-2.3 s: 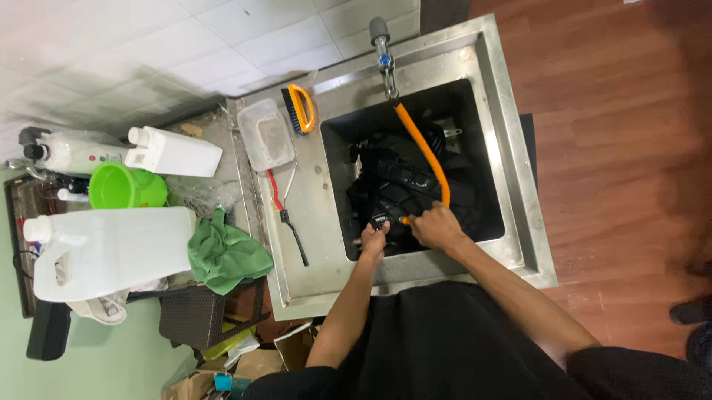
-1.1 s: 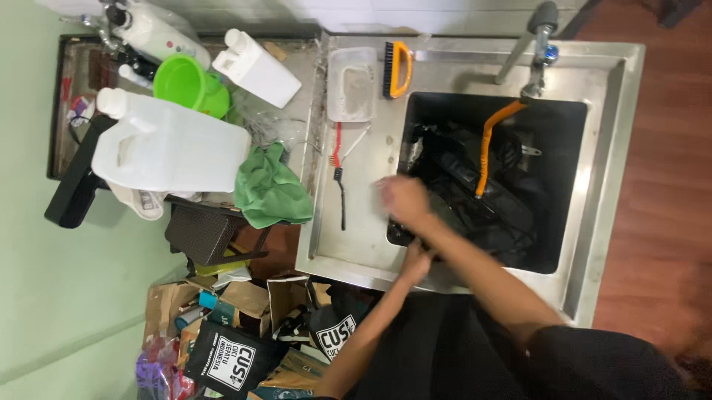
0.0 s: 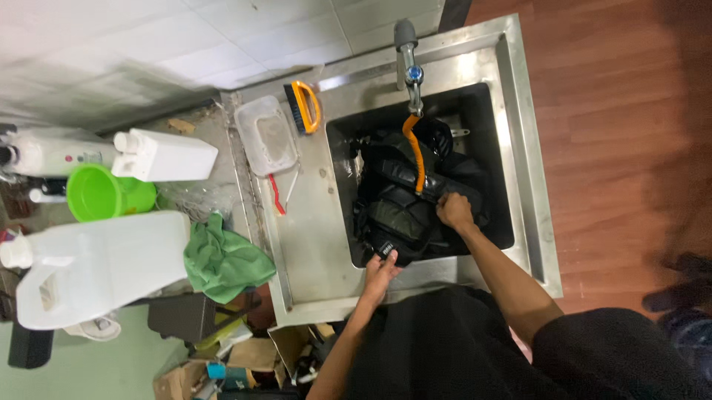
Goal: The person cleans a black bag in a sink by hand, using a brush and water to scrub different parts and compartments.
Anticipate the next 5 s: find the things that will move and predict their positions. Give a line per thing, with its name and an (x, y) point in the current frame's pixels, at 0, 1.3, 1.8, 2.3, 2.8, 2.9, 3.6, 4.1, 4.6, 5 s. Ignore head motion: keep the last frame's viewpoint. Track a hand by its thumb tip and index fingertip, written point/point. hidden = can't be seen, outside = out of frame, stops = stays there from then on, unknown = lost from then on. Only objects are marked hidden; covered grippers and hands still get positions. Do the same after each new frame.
black backpack: (414, 198) (409, 198) (408, 197) (401, 200) (406, 192) (407, 183) (396, 197) (406, 200) (404, 203) (409, 206)
small black brush: (438, 200) (438, 195) (395, 115) (321, 132) (275, 143) (270, 135) (405, 219) (440, 266) (432, 262) (449, 264)
metal tap handle with blue cap: (414, 76) (414, 76) (410, 71) (392, 74) (392, 74) (392, 74) (392, 74) (392, 74) hidden hidden
left hand: (394, 252)/(392, 250) (391, 251)/(389, 245) (390, 246)/(387, 240) (385, 246)/(386, 245) (388, 255)/(377, 254) (386, 255)/(385, 243) (399, 259)/(398, 252) (406, 267)/(398, 248) (399, 267)/(385, 252) (399, 266)/(386, 252)
right hand: (440, 207)/(440, 205) (438, 201)/(437, 199) (418, 114)/(394, 96) (357, 112)/(352, 96) (284, 147)/(278, 145) (275, 139)/(279, 139) (390, 221)/(381, 214) (417, 266)/(416, 262) (412, 267)/(410, 266) (422, 264)/(419, 261)

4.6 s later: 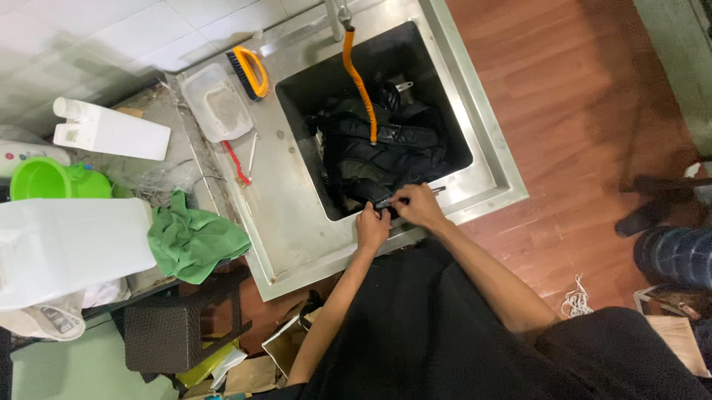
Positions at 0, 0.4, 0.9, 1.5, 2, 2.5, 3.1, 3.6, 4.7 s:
small black brush: (414, 196) (430, 194) (425, 192) (423, 197) (422, 197) (425, 202) (420, 203) stops
left hand: (385, 212)/(369, 204) (385, 211)/(369, 205) (388, 211)/(374, 206) (387, 212)/(374, 206) (386, 211)/(376, 209) (385, 212)/(377, 210) (386, 211)/(375, 208) (385, 212)/(380, 217) (384, 213)/(379, 219)

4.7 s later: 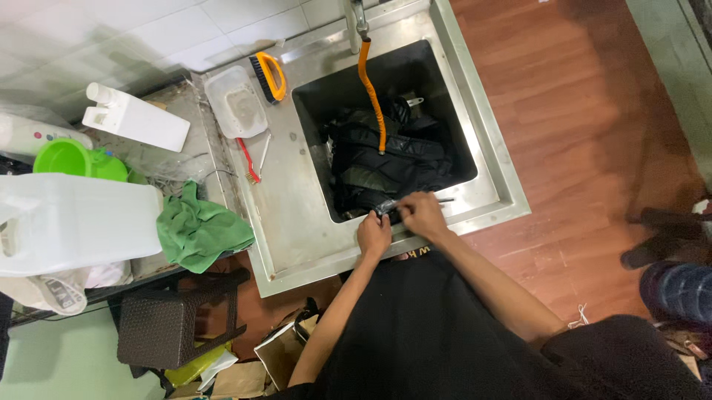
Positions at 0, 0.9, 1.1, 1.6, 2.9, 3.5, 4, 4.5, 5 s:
black backpack: (387, 156) (386, 158) (387, 158) (389, 160) (381, 139) (362, 123) (379, 138) (376, 143) (371, 142)
orange hose: (373, 96) (373, 96) (373, 96) (373, 96) (373, 96) (395, 112) (419, 108) (408, 105) (403, 107)
small black brush: (421, 203) (421, 198) (416, 202) (417, 205) (363, 14) (396, 148) (413, 166) (413, 169) (404, 164)
left hand: (384, 216)/(380, 222) (385, 215)/(376, 214) (386, 214)/(378, 216) (384, 213)/(376, 214) (361, 173)/(352, 178) (361, 163)/(345, 173) (373, 167)/(354, 170) (375, 182)/(359, 184) (384, 183)/(369, 179)
right hand: (400, 208)/(398, 207) (401, 206)/(398, 205) (398, 207)/(395, 206) (398, 207)/(395, 207) (366, 29)/(354, 2) (391, 144)/(393, 145) (411, 168)/(409, 162) (406, 176)/(398, 171) (400, 169)/(394, 165)

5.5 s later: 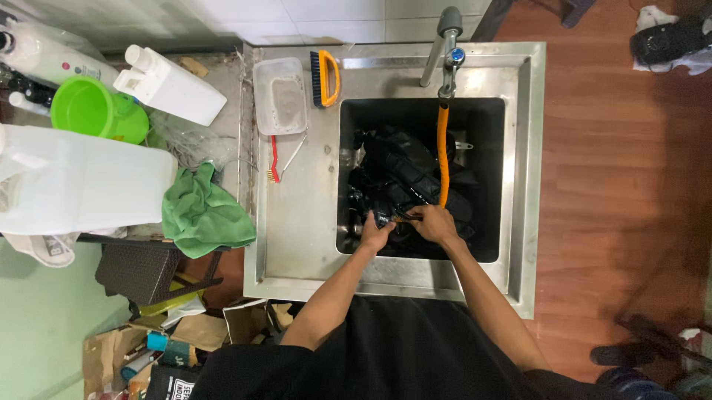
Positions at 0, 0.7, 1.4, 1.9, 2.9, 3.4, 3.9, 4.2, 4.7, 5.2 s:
black backpack: (403, 187) (398, 191) (416, 198) (425, 192) (425, 192) (404, 196) stops
orange hose: (444, 164) (458, 153) (429, 120) (437, 127) (373, 143) (419, 146) stops
small black brush: (416, 218) (447, 193) (473, 215) (460, 275) (414, 207) (457, 236) (444, 228) hidden hidden hidden
left hand: (397, 218)/(375, 206) (362, 210)/(367, 218) (392, 234)/(380, 208) (440, 149)/(430, 123) (377, 176)/(371, 177) (391, 232)/(400, 211) (386, 243)/(387, 216) (385, 241)/(379, 212) (386, 231)/(384, 208) (384, 230)/(383, 205)
right hand: (412, 220)/(407, 214) (443, 202)/(441, 195) (462, 222)/(458, 210) (454, 265)/(453, 243) (415, 191)/(416, 177) (450, 226)/(449, 217) (432, 235)/(437, 220) (434, 236)/(439, 220) (433, 233)/(439, 225) (430, 233)/(439, 228)

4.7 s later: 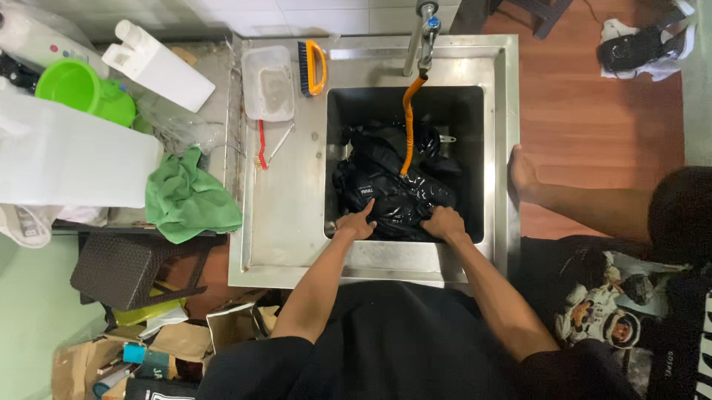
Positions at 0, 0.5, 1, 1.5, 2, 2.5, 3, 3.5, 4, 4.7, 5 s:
black backpack: (397, 187) (397, 184) (398, 185) (396, 180) (395, 173) (417, 143) (365, 159) (370, 151) (367, 152) (393, 178) (452, 174)
small black brush: hidden hidden hidden hidden hidden hidden (408, 192) (325, 175) (360, 197) (390, 217) hidden
left hand: (377, 222)/(374, 201) (374, 222)/(373, 198) (372, 220)/(372, 196) (370, 219)/(369, 195) (405, 234)/(389, 199) (370, 185)/(363, 179) (317, 179)/(295, 170) (323, 180)/(320, 154) (319, 159)/(310, 147) (374, 166)/(360, 144) (417, 167)/(412, 158)
right hand: (423, 222)/(429, 215) (420, 222)/(429, 218) (418, 223)/(427, 216) (425, 224)/(436, 214) (439, 233)/(440, 218) (397, 188)/(399, 173) (387, 169)/(414, 173) (340, 151)/(359, 124) (394, 182)/(402, 188) (398, 193)/(393, 203) (427, 170)/(431, 175)

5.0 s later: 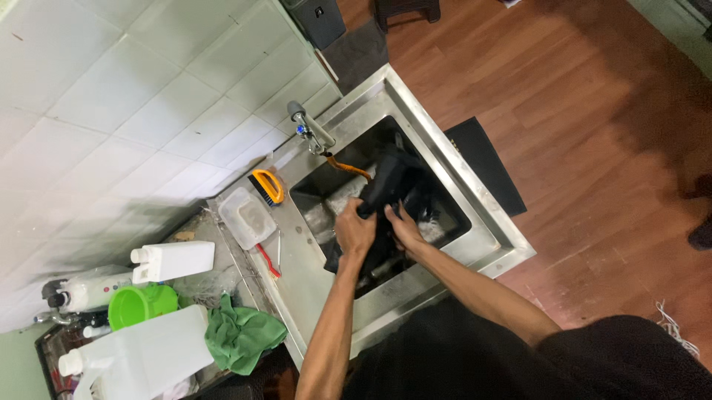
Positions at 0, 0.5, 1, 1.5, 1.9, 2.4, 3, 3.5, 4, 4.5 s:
black backpack: (387, 206) (382, 215) (388, 223) (371, 219) (376, 218) (366, 217) (361, 215) (368, 209) stops
orange hose: (347, 168) (347, 168) (347, 168) (347, 168) (347, 168) (347, 168) (347, 168) (328, 161) (327, 198) (329, 208)
small black brush: hidden hidden hidden hidden hidden (429, 251) (419, 208) (412, 205) (404, 202) (397, 237)
left hand: (373, 207)/(364, 203) (367, 270)/(364, 270) (379, 273)/(377, 277) (337, 262)/(329, 253) (356, 220)/(345, 199) (339, 239)/(330, 205) (351, 244)/(343, 230) (343, 159)/(316, 160) (334, 201)/(329, 201) (336, 227)/(330, 229)
right hand: (383, 203)/(396, 200) (418, 228)/(419, 219) (388, 194)/(393, 195) (346, 250)/(344, 242) (344, 261)/(351, 255) (417, 241)/(424, 231) (412, 217)/(417, 211) (368, 264)/(373, 263) (407, 211)/(404, 207) (403, 241)/(398, 238)

